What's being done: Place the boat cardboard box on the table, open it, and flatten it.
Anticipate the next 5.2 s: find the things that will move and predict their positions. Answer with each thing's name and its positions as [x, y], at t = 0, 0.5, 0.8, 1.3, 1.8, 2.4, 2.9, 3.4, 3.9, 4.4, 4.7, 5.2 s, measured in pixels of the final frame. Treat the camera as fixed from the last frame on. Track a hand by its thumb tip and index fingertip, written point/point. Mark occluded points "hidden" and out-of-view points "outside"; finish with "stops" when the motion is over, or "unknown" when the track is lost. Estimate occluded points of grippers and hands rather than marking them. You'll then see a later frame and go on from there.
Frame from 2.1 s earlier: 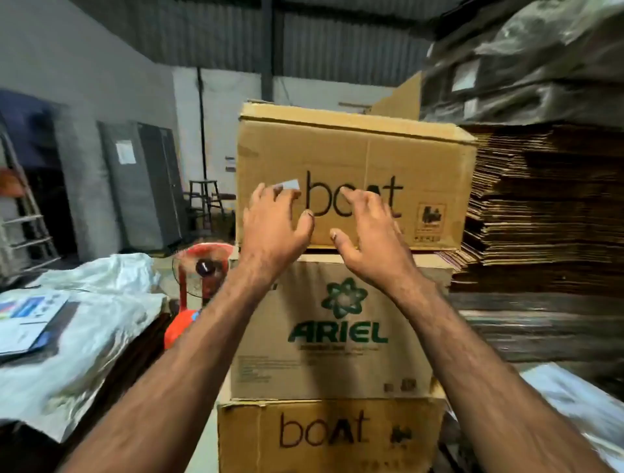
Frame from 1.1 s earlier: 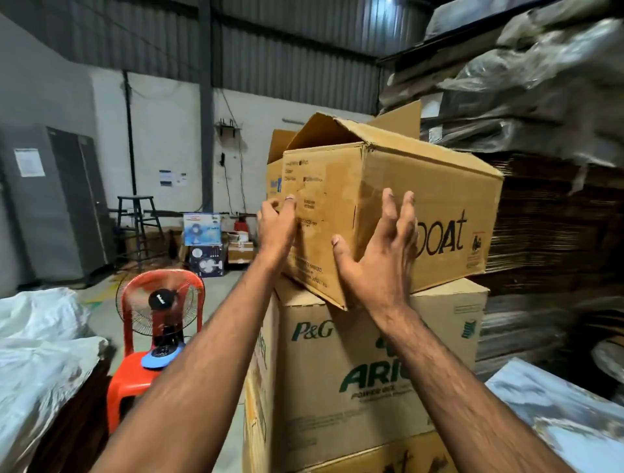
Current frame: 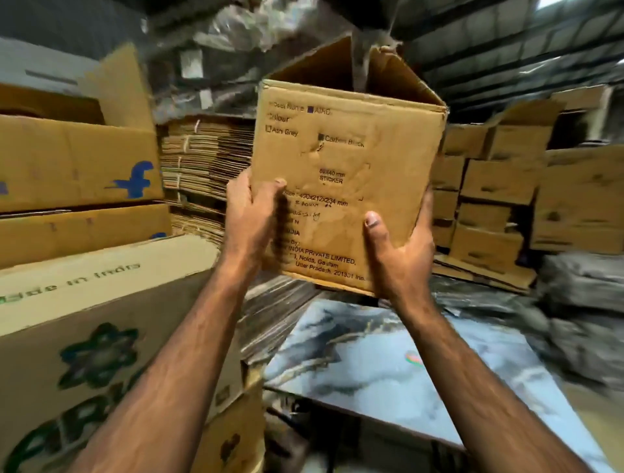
brown boAt cardboard box: [346, 180] [451, 271] [455, 305] [430, 314] [425, 314] [424, 312] [404, 305] [401, 296] [431, 309] [437, 318] [428, 315] [429, 322]
left hand: [277, 176]/[275, 167] [412, 272]/[406, 267] [419, 302]/[412, 301] [394, 320]/[398, 321] [379, 316]/[388, 324] [438, 355]/[437, 317] [402, 324]/[388, 299] [374, 304]/[381, 303] [393, 345]/[415, 357] [400, 367]/[406, 375] [396, 313]/[394, 323] [438, 312]/[397, 300]
right hand: [374, 212]/[427, 180] [488, 281]/[506, 260] [486, 314]/[502, 299] [455, 328]/[471, 328] [464, 338]/[462, 323] [457, 330]/[456, 320] [459, 354]/[438, 364] [428, 291]/[442, 278] [430, 308]/[429, 291] [444, 346]/[434, 328] [437, 336]/[433, 319] [441, 308]/[439, 301]

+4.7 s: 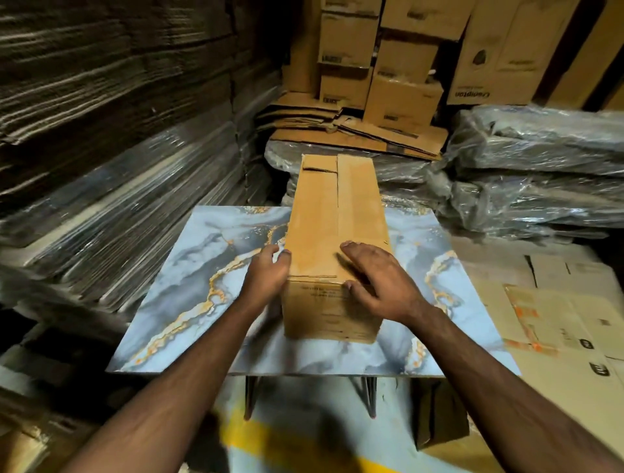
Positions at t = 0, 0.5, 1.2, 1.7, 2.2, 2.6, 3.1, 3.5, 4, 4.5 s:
brown boAt cardboard box: [335, 244] [337, 243] [339, 240] [344, 239] [346, 232] [345, 239] [348, 227] [356, 237] [347, 234] [342, 240]
left hand: [288, 249]/[288, 259] [350, 228]/[294, 215] [333, 200]/[313, 216] [333, 196]/[314, 214] [339, 204]/[307, 208] [329, 234]/[304, 217] [317, 230]/[304, 220] [354, 218]/[305, 222] [324, 187]/[312, 173] [311, 225]/[273, 207]
right hand: [349, 280]/[343, 249] [354, 226]/[351, 212] [305, 254]/[315, 243] [318, 245]/[330, 232] [323, 312]/[328, 295] [315, 332]/[326, 299] [346, 208]/[367, 177] [383, 244]/[400, 218] [365, 221]/[373, 194] [359, 214]/[362, 189]

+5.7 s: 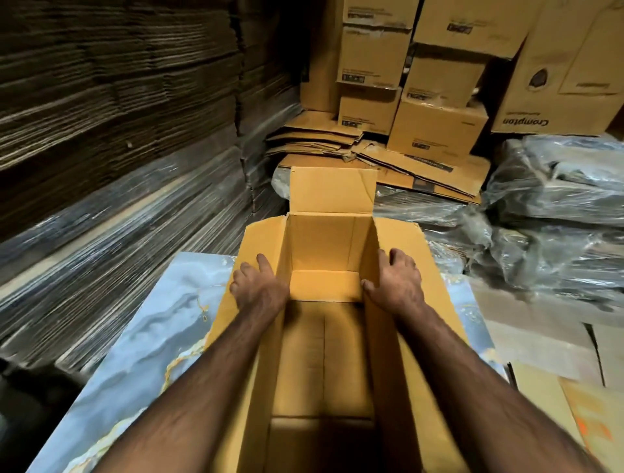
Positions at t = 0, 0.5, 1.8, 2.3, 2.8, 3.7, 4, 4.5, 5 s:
brown boAt cardboard box: [326, 336] [327, 368] [269, 322] [306, 282] [364, 224] [339, 296] [354, 277] [524, 347] outside
left hand: [281, 279]/[258, 259] [266, 372]/[240, 356] [184, 279]/[187, 289] [242, 370]/[262, 329] [202, 318]/[230, 259] [234, 357]/[245, 325] [271, 437]/[254, 416] [341, 396]/[349, 384] outside
right hand: [362, 281]/[383, 249] [374, 370]/[408, 346] [344, 366]/[334, 316] [379, 301]/[360, 330] [448, 240]/[389, 233] [391, 299]/[385, 286] [417, 310]/[405, 300] outside outside

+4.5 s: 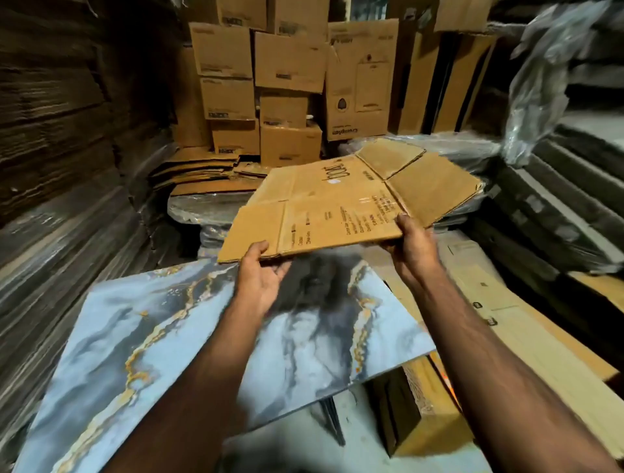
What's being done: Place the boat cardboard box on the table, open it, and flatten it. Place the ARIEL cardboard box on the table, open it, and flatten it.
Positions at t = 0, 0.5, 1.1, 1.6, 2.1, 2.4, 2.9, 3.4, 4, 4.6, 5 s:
brown boAt cardboard box: [341, 203] [461, 234] [501, 280] [513, 299] [509, 317] [506, 327] stops
left hand: [271, 243]/[273, 240] [409, 272]/[403, 264] [478, 305]/[470, 298] [488, 337]/[470, 330] [465, 368]/[456, 361] [475, 368]/[475, 366] [466, 312]/[463, 307] outside/[205, 439] unknown
right hand: [395, 219]/[388, 214] [526, 258]/[518, 254] [545, 295]/[543, 294] [530, 338]/[541, 332] [526, 382]/[526, 379] [531, 394]/[525, 385] [496, 313]/[474, 308] [293, 409]/[275, 394] unknown

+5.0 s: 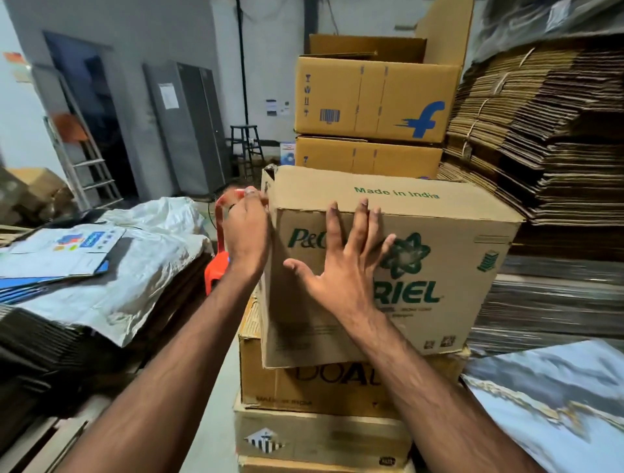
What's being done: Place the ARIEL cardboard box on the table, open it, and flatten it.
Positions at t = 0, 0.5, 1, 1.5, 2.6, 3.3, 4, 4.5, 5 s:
ARIEL cardboard box: [378, 265] [383, 272] [394, 282] [504, 250] outside outside outside outside outside
left hand: [251, 189]/[270, 199] [261, 190]/[282, 205] [285, 194]/[301, 204] [394, 158]/[412, 163] outside outside outside outside outside
right hand: [287, 257]/[335, 202] [275, 267]/[313, 218] [301, 261]/[365, 223] [472, 245]/[594, 211] unknown

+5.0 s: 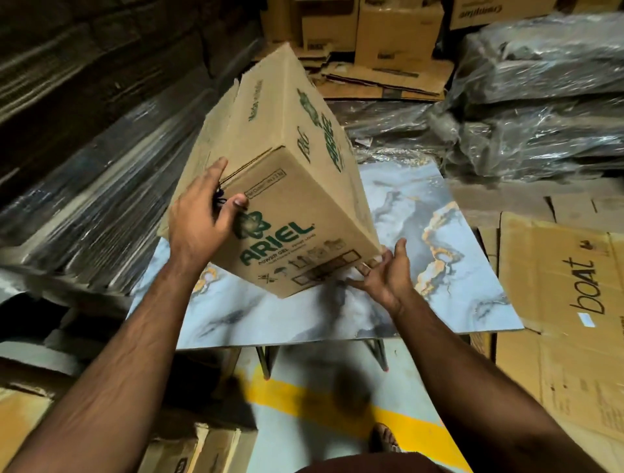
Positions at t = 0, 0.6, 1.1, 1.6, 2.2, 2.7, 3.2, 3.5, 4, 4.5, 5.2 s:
ARIEL cardboard box: [278, 185] [255, 185] [296, 189] [324, 195] [318, 207] [323, 196] [330, 188] [330, 186] [317, 186] [317, 182] [324, 188]
left hand: [239, 192]/[221, 158] [191, 215]/[172, 209] [257, 257]/[283, 244] [300, 261]/[319, 285] [307, 213]/[309, 226] [314, 150]/[270, 153] [339, 151]/[265, 135] [320, 124]/[295, 143] [292, 109]/[278, 131] [298, 137]/[291, 149] [294, 163]/[286, 157]
right hand: [399, 239]/[365, 243] [304, 171]/[341, 143] [271, 159]/[271, 105] [319, 207]/[312, 167] [338, 169]/[331, 168] [333, 116]/[333, 136] [357, 100]/[344, 110] [339, 134]/[330, 143] [280, 167]/[306, 166] [278, 141]/[283, 125] [294, 281]/[313, 223]

